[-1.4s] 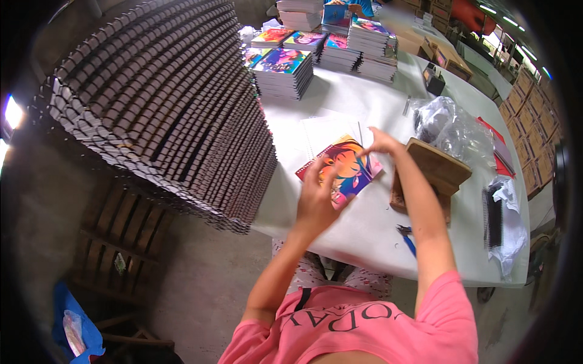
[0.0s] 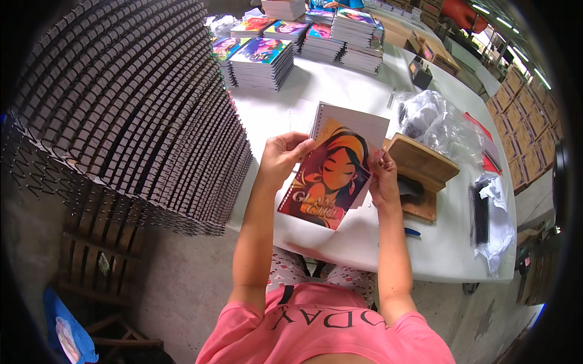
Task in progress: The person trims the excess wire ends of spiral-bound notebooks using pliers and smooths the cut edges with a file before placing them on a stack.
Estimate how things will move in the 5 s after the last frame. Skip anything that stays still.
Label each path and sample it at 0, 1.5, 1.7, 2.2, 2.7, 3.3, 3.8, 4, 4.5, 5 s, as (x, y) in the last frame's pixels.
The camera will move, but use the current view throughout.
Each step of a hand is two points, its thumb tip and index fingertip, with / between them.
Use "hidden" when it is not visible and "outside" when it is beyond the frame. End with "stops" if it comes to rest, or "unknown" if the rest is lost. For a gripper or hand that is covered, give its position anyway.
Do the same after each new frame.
Glam Girl notebook: (333, 164) (334, 194) (331, 218) (325, 218) (333, 221) (324, 222) (325, 219) (322, 217) (336, 219) (333, 223)
black rubber pad: (410, 189) (410, 189) (410, 189) (410, 189) (410, 189) (410, 189) (410, 189) (410, 189) (410, 189) (404, 243)
black spiral coil: hidden hidden hidden hidden hidden (483, 180) (395, 237) (395, 242) (406, 237) (387, 241)
left hand: (313, 140)/(315, 140) (298, 210)/(292, 194) (301, 222)/(289, 197) (341, 225)/(317, 197) (354, 236)/(357, 228) (380, 241)/(368, 222) (382, 239)/(371, 222) (383, 240)/(371, 219) (372, 239)/(357, 222) (372, 242)/(354, 228)
right hand: (369, 158)/(371, 144) (386, 224)/(402, 198) (360, 236)/(371, 215) (354, 237)/(361, 215) (472, 202)/(479, 198) (475, 207)/(478, 181) (395, 240)/(394, 229) (393, 246)/(389, 230) (410, 216)/(400, 208) (405, 230)/(403, 227)

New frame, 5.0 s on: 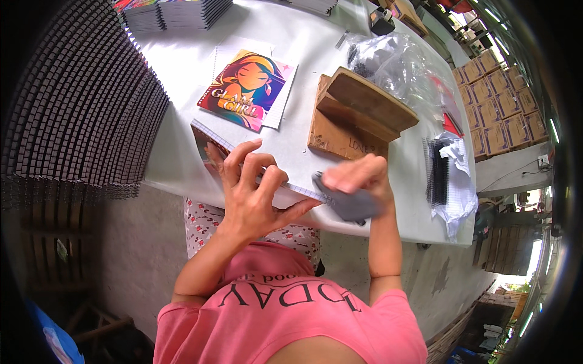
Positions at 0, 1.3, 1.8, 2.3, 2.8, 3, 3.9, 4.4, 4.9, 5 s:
Glam Girl notebook: (255, 173) (276, 177) (289, 178) (292, 181) (247, 156) (235, 116) (255, 124) (296, 160) hidden hidden
blue-handled pliers: (343, 190) (343, 190) (343, 190) (343, 190) (343, 190) (334, 187) (255, 199) (343, 189) stops
black rubber pad: (349, 200) (318, 169) (299, 125) (302, 140) (354, 138) stops
black spiral coil: (326, 197) (330, 193) (321, 176) (300, 170) (254, 131) (241, 118) (266, 121) (311, 122) outside outside
left hand: (308, 197)/(282, 179) (293, 180)/(252, 152) (287, 171)/(233, 119) (285, 173)/(230, 126) (207, 145)/(197, 137) (219, 159)/(202, 137) (224, 159)/(214, 138) (201, 169)/(160, 138) unknown
right hand: (351, 183)/(348, 180) (325, 152)/(321, 153) (305, 149)/(290, 132) (289, 150)/(269, 133) (355, 168)/(356, 149) (331, 193)/(340, 174) (267, 208)/(260, 179) (355, 170)/(372, 135) unknown

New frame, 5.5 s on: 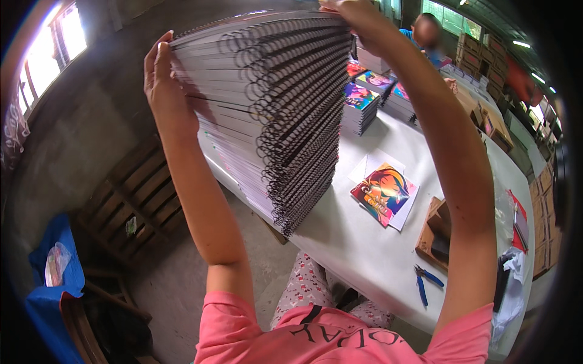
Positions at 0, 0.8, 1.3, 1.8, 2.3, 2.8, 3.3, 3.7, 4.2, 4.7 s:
Glam Girl notebook: (384, 191) (375, 194) (376, 192) (394, 182) (374, 262) (372, 259) (363, 261) (362, 249) (372, 248) (377, 247)
left hand: (157, 50)/(167, 39) (367, 177)/(345, 155) (374, 183)/(362, 175) (386, 173)/(386, 160) (357, 248)/(369, 220) (358, 256)/(346, 224) (363, 261)/(348, 237) (393, 259)/(396, 245) (397, 263)/(407, 253) (402, 263)/(415, 253)
right hand: (315, 4)/(310, 4) (384, 202)/(406, 190) (384, 204)/(409, 190) (402, 208)/(435, 195) (402, 270)/(410, 258) (400, 272)/(413, 258) (388, 276)/(399, 267) (401, 284)/(411, 267) (497, 255)/(501, 252) (517, 261)/(523, 255)

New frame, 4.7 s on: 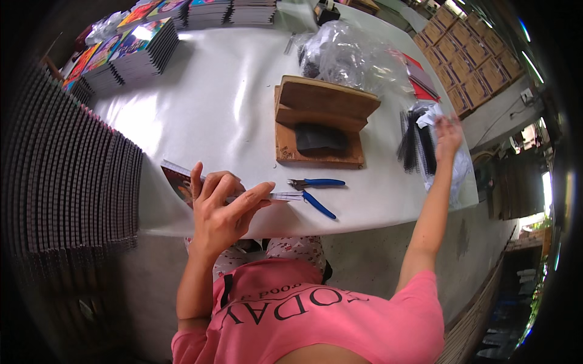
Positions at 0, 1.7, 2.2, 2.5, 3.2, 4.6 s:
Glam Girl notebook: (228, 189) (216, 204) (204, 193) (197, 195) (240, 197) (214, 182)
black rubber pad: (321, 139) (313, 139) (310, 228) (324, 203) (297, 180) (314, 141)
black spiral coil: (441, 123) (320, 238) (277, 214) (291, 210) (269, 189) (213, 162)
left hand: (262, 200)/(268, 183) (268, 214)/(248, 202) (272, 211)/(240, 198) (276, 214)/(228, 167) (245, 194)/(202, 177) (183, 179)/(175, 177)
right hand: (437, 117)/(442, 110) (335, 144)/(322, 131) (315, 198)/(315, 198) (281, 183)/(271, 184) (260, 166)/(251, 165) (332, 173)/(325, 150)

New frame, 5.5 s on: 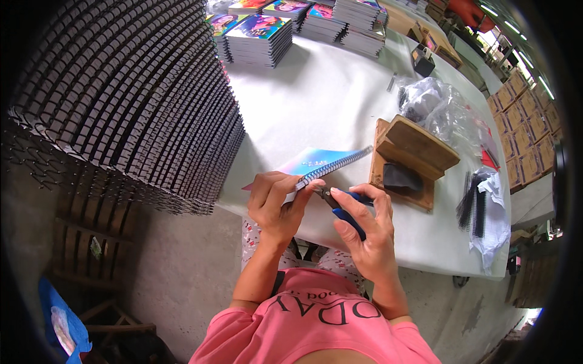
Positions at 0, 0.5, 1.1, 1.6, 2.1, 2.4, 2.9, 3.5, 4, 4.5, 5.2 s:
Glam Girl notebook: (310, 169) (315, 163) (369, 208) (346, 261) (345, 218) hidden hidden hidden hidden hidden hidden
blue-handled pliers: (344, 207) (330, 231) (400, 218) stops
black spiral coil: (333, 166) (338, 160) (377, 180) (350, 230) (363, 165) hidden hidden outside outside outside hidden
tall stack of spiral notebooks: (132, 109) (132, 109) (132, 109) (132, 109) (132, 109) (132, 109) (132, 109) (132, 109) (132, 109) (132, 109) (161, 82)
left hand: (310, 179)/(297, 178) (312, 187)/(305, 186) (292, 210)/(259, 176) (295, 328)/(256, 349) (208, 359)/(131, 359) unknown
right hand: (335, 222)/(337, 192) (340, 231)/(325, 213) (386, 225)/(406, 193) (363, 223)/(366, 198) (380, 176)/(386, 140) unknown

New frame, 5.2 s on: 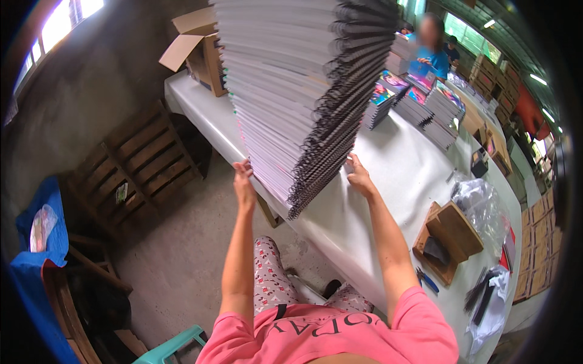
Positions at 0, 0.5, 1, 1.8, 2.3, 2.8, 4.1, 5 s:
blue-handled pliers: (426, 278) (426, 278) (426, 278) (426, 278) (426, 278) (426, 278) (295, 226) (298, 223)
tall stack of spiral notebooks: (301, 96) (303, 117) (314, 137) (298, 154) (291, 143) (311, 179) stops
left hand: (238, 160)/(251, 154) (240, 159)/(258, 149) (249, 159)/(254, 152) (256, 148)/(263, 140) (234, 158)/(251, 153) (282, 226)/(272, 210) (277, 214)/(276, 212) unknown
right hand: (357, 177)/(350, 153) (340, 168)/(341, 160) (347, 188)/(352, 181) (293, 217)/(345, 180) (321, 233)/(357, 194) (416, 291)/(434, 273) (303, 236)/(307, 224) (308, 232)/(309, 218)

